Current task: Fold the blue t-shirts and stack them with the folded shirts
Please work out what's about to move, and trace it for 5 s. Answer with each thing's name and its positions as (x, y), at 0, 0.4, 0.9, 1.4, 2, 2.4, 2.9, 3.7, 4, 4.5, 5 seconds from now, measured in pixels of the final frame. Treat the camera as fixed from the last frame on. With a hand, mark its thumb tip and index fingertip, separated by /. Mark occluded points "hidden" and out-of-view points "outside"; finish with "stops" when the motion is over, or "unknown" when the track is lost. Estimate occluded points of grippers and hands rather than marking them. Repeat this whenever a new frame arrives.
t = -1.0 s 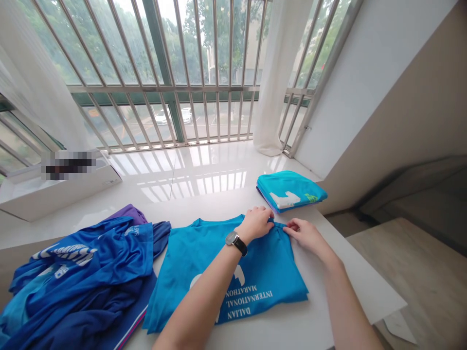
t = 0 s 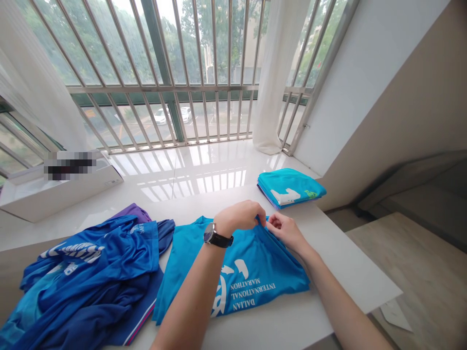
turquoise Dalian Marathon t-shirt: (233, 267) (232, 265) (235, 264) (241, 261) (235, 260) (235, 261) (235, 264) (237, 263) (239, 259) (233, 261) (232, 259)
left hand: (255, 222)/(264, 228) (266, 215)/(274, 209) (272, 215)/(273, 209) (247, 232)/(246, 218) (193, 253)/(183, 231) (201, 258)/(190, 233) (200, 257)/(190, 231) (207, 266)/(198, 234) unknown
right hand: (264, 223)/(270, 227) (275, 211)/(273, 223) (272, 225)/(280, 233) (273, 220)/(275, 218) (255, 236)/(257, 216) (258, 235)/(260, 215) (263, 234)/(264, 213) (257, 243)/(257, 220) (257, 244)/(257, 221) (262, 264)/(259, 235) (262, 273)/(259, 240)

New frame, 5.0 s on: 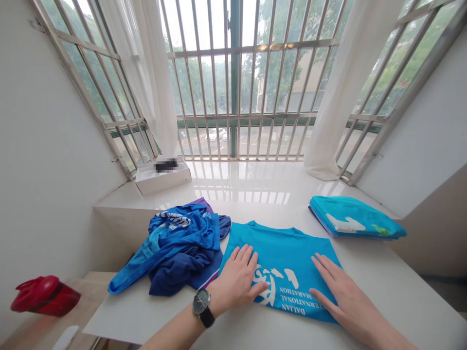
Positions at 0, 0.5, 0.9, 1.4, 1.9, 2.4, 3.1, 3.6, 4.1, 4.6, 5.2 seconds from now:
turquoise Dalian Marathon t-shirt: (281, 265) (280, 265) (286, 288) (290, 305) (294, 336) outside (299, 280) (299, 283) (290, 280) (258, 278) (262, 276)
left hand: (267, 287)/(261, 254) (269, 284)/(262, 249) (270, 310)/(264, 269) outside/(250, 305) outside/(234, 347) (222, 296)/(228, 289) (251, 229)/(248, 230) (248, 234)/(246, 220) (260, 250)/(260, 249) (250, 235)/(248, 236) (247, 253)/(245, 249)
right hand: (312, 291)/(310, 259) (312, 295)/(310, 261) (324, 329)/(322, 285) outside/(353, 335) outside outside (339, 245)/(337, 249) (370, 299)/(355, 296) (333, 267)/(330, 257) (239, 255)/(238, 248) (272, 235)/(272, 234)

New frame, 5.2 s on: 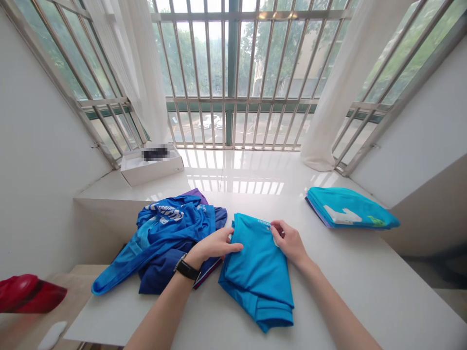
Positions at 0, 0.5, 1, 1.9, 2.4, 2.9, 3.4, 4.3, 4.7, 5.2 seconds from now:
turquoise Dalian Marathon t-shirt: (259, 269) (258, 271) (270, 280) stops
left hand: (244, 248)/(242, 242) (243, 255)/(246, 236) (254, 254)/(257, 242) (254, 256)/(246, 249) (247, 253)/(247, 251) (249, 246)/(245, 244) (247, 247)/(243, 242) (244, 244)/(240, 245) stops
right hand: (270, 227)/(270, 226) (273, 230)/(271, 226) (280, 241)/(279, 237) (287, 248)/(286, 247) (285, 240)/(283, 245) (279, 233)/(279, 236) (283, 239)/(279, 234) (285, 237)/(284, 240) (285, 236)/(287, 242) (281, 234)/(285, 242)

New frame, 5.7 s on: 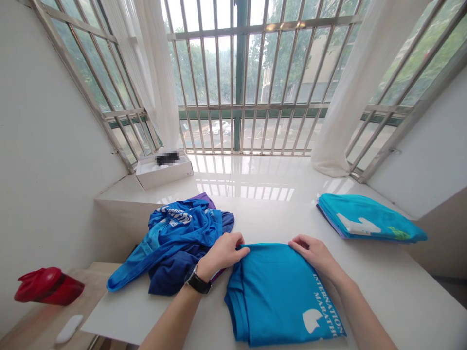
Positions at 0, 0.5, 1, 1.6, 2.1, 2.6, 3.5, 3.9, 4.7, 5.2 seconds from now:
turquoise Dalian Marathon t-shirt: (278, 293) (278, 293) (279, 292) (281, 308) (282, 321) (297, 319) (298, 295) (318, 298) (284, 276) (274, 276)
left hand: (247, 249)/(242, 250) (246, 249)/(245, 252) (246, 250)/(244, 252) (258, 269)/(253, 258) (252, 282)/(253, 274) (265, 284)/(265, 274) (261, 330)/(266, 329) (262, 266)/(269, 263) (245, 246)/(248, 241) (246, 240)/(241, 234)
right hand: (289, 241)/(291, 248) (289, 241)/(296, 250) (294, 240)/(293, 245) (287, 261)/(293, 258) (295, 287)/(293, 273) (316, 278)/(316, 272) outside/(337, 345) (289, 338)/(277, 318) (290, 240)/(291, 238) (288, 249)/(289, 247)

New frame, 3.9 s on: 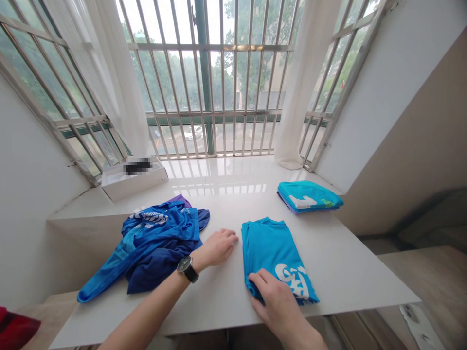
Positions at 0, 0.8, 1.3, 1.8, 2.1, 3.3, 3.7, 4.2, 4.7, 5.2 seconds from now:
turquoise Dalian Marathon t-shirt: (275, 259) (252, 251) (244, 252) stops
left hand: (234, 246)/(240, 243) (220, 234)/(222, 230) (219, 228)/(216, 225) (219, 227)/(220, 218) (219, 225)/(222, 224) (220, 229)/(222, 229) (222, 233)/(224, 233) (221, 229)/(223, 231) (220, 227)/(221, 228) (218, 226)/(218, 228)
right hand: (255, 294)/(247, 283) (256, 222)/(258, 221) (254, 228)/(255, 227) (255, 233)/(258, 232) (254, 230)/(258, 232) (254, 229)/(257, 234) (254, 229)/(257, 233) (253, 228)/(257, 233) (253, 223)/(259, 232) (252, 222)/(256, 229)

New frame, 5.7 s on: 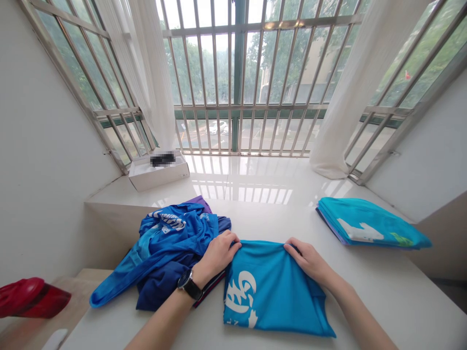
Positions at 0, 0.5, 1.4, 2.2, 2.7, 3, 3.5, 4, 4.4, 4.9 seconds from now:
left hand: (240, 242)/(240, 247) (239, 241)/(238, 245) (241, 242)/(237, 246) (236, 236)/(237, 239) (242, 243)/(240, 241) (244, 247)/(237, 244) (242, 250)/(241, 246) (245, 264)/(242, 244) (243, 280)/(245, 244) (267, 287)/(267, 253)
right hand: (285, 245)/(286, 253) (282, 245)/(284, 253) (283, 244)/(285, 251) (286, 245)/(284, 244) (283, 244)/(282, 246) (283, 245)/(282, 247) (282, 245)/(282, 247) (283, 245)/(282, 247) (283, 245)/(282, 247) (283, 244)/(281, 238)

